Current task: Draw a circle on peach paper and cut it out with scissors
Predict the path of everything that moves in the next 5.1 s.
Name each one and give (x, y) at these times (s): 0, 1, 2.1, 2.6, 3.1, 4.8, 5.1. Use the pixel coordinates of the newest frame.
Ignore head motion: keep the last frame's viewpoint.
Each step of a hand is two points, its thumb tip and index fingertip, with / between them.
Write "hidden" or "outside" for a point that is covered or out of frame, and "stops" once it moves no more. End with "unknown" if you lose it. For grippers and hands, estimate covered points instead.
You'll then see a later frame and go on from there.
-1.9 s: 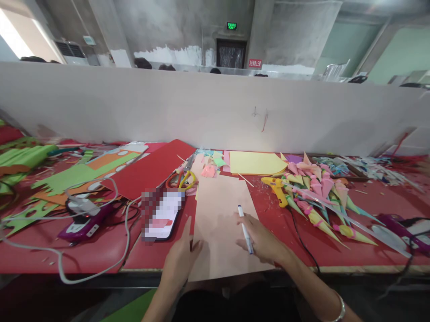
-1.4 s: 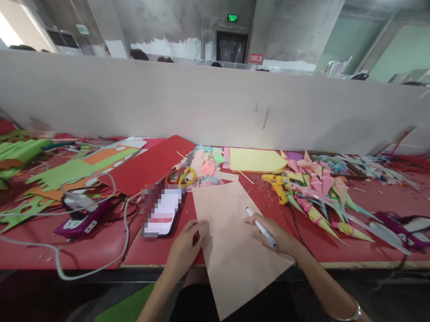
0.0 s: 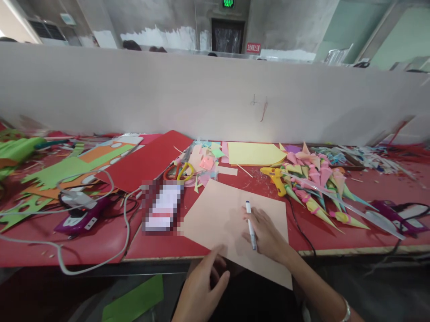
white marker with blue end: (251, 225) (260, 235) (253, 214) (244, 222) (259, 206) (257, 225) (260, 222)
left hand: (225, 272)/(225, 248) (247, 254)/(243, 256) (242, 231)/(237, 233) (236, 233)/(227, 236) (211, 234)/(209, 238) (245, 265)/(242, 276) unknown
right hand: (247, 233)/(241, 219) (262, 214)/(261, 242) (245, 202)/(252, 214) (241, 213)/(245, 220) (247, 202)/(249, 200) (252, 230)/(246, 218) (256, 229)/(249, 219)

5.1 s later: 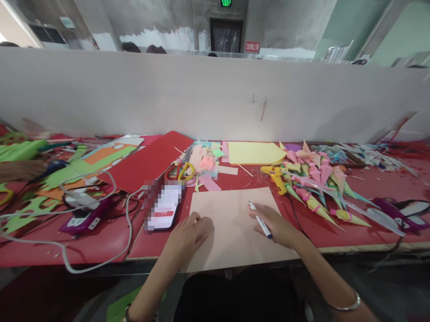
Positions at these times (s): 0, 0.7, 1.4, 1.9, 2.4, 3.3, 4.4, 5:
peach paper sheet: (235, 228) (237, 218) (238, 218) (238, 218) (238, 218) (238, 218) (238, 218) (242, 222)
white marker with blue end: (261, 221) (233, 198) (230, 218) (221, 215) (226, 218) (224, 216) (227, 185) (229, 212)
right hand: (256, 228)/(249, 217) (228, 195)/(226, 200) (222, 219)/(231, 221) (215, 217)/(217, 221) (220, 213)/(224, 222) (219, 213)/(220, 221) (228, 183)/(223, 189) (233, 215)/(229, 213)

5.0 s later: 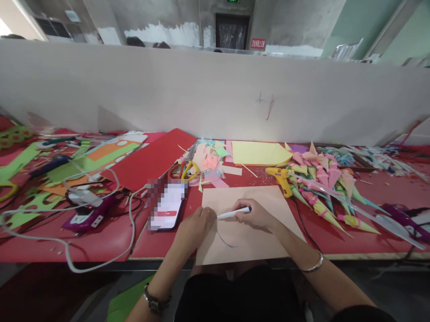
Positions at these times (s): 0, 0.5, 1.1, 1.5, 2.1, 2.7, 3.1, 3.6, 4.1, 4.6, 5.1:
peach paper sheet: (246, 224) (245, 223) (246, 224) (245, 224) (243, 228) (233, 222) (233, 223) (233, 222) (240, 217) stops
white marker with blue end: (234, 213) (234, 205) (233, 208) (252, 199) (272, 217) (263, 216) (262, 207) (257, 210) (261, 208) (255, 203) (232, 209)
left hand: (210, 219)/(210, 219) (205, 217)/(208, 211) (204, 217)/(208, 211) (204, 218)/(208, 212) (199, 229)/(210, 213) (194, 248)/(203, 231) (203, 252)/(206, 246) (217, 245)/(213, 264) (206, 227)/(213, 225) (210, 229)/(210, 214) (212, 234)/(210, 209)
right hand: (238, 217)/(233, 214) (238, 206)/(234, 205) (236, 210)/(232, 209) (252, 200)/(249, 197) (266, 228)/(261, 213) (254, 230)/(253, 214) (259, 216)/(252, 206) (252, 219)/(248, 209) (254, 221)/(252, 216) (252, 206)/(247, 201) (230, 204)/(230, 211)

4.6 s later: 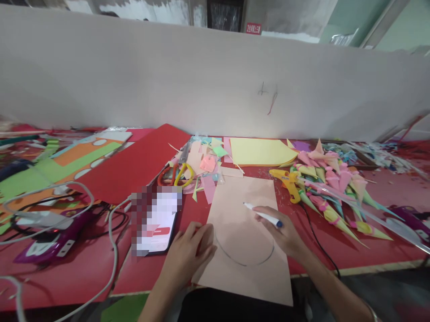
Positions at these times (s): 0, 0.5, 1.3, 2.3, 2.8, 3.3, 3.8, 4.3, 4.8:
peach paper sheet: (245, 231) (246, 233) (246, 232) (245, 232) (245, 233) (255, 244) (255, 249) (257, 247) (259, 244)
white marker with blue end: (263, 215) (237, 223) (232, 222) (245, 193) (254, 234) (269, 242) (278, 241) (269, 215) (250, 234)
left hand: (211, 245)/(210, 227) (214, 252)/(210, 221) (214, 253)/(212, 223) (213, 252)/(211, 223) (212, 251)/(212, 227) (212, 247)/(214, 230) (214, 236)/(222, 220) (211, 273)/(214, 244) (215, 261)/(208, 228)
right hand: (261, 219)/(253, 213) (234, 218)/(234, 225) (230, 216)/(231, 225) (241, 190)/(241, 193) (249, 251)/(245, 234) (266, 263)/(260, 250) (277, 253)/(273, 251) (265, 222)/(258, 217) (246, 231)/(247, 235)

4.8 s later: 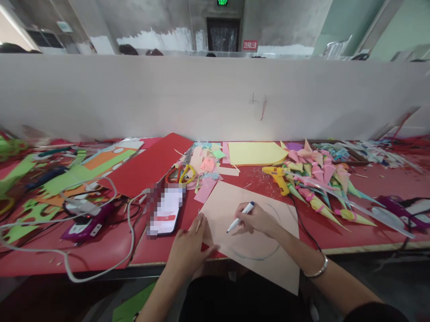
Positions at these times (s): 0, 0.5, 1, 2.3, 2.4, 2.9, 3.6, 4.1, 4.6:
peach paper sheet: (251, 230) (250, 230) (250, 230) (250, 229) (250, 229) (250, 230) (250, 229) (247, 231) (241, 231)
white marker with blue end: (241, 217) (227, 213) (235, 211) (228, 212) (230, 216) (233, 217) (246, 211) (264, 219) (258, 201)
left hand: (213, 243)/(207, 217) (214, 246)/(208, 217) (213, 246)/(208, 219) (203, 242)/(206, 218) (203, 242)/(206, 218) (203, 243)/(206, 218) (204, 241)/(207, 218) (201, 264)/(204, 241) (196, 247)/(201, 223)
right hand: (236, 214)/(239, 219) (222, 211)/(224, 215) (232, 211)/(229, 211) (227, 213)/(224, 216) (228, 216)/(226, 220) (232, 215)/(229, 222) (246, 210)/(240, 215) (258, 230)/(255, 220) (254, 207)/(247, 200)

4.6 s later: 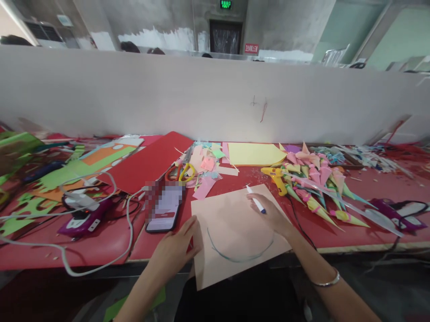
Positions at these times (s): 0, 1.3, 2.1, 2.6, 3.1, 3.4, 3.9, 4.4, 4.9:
white marker with blue end: (256, 199) (259, 201) (228, 221) (221, 211) (260, 196) (240, 210) (221, 213) (232, 230) (231, 232)
right hand: (252, 205)/(246, 199) (255, 202)/(253, 200) (225, 221)/(226, 221) (220, 212)/(221, 213) (256, 194)/(256, 194) (240, 210)/(239, 208) (221, 214)/(217, 214) (233, 230)/(229, 231) (232, 231)/(230, 235)

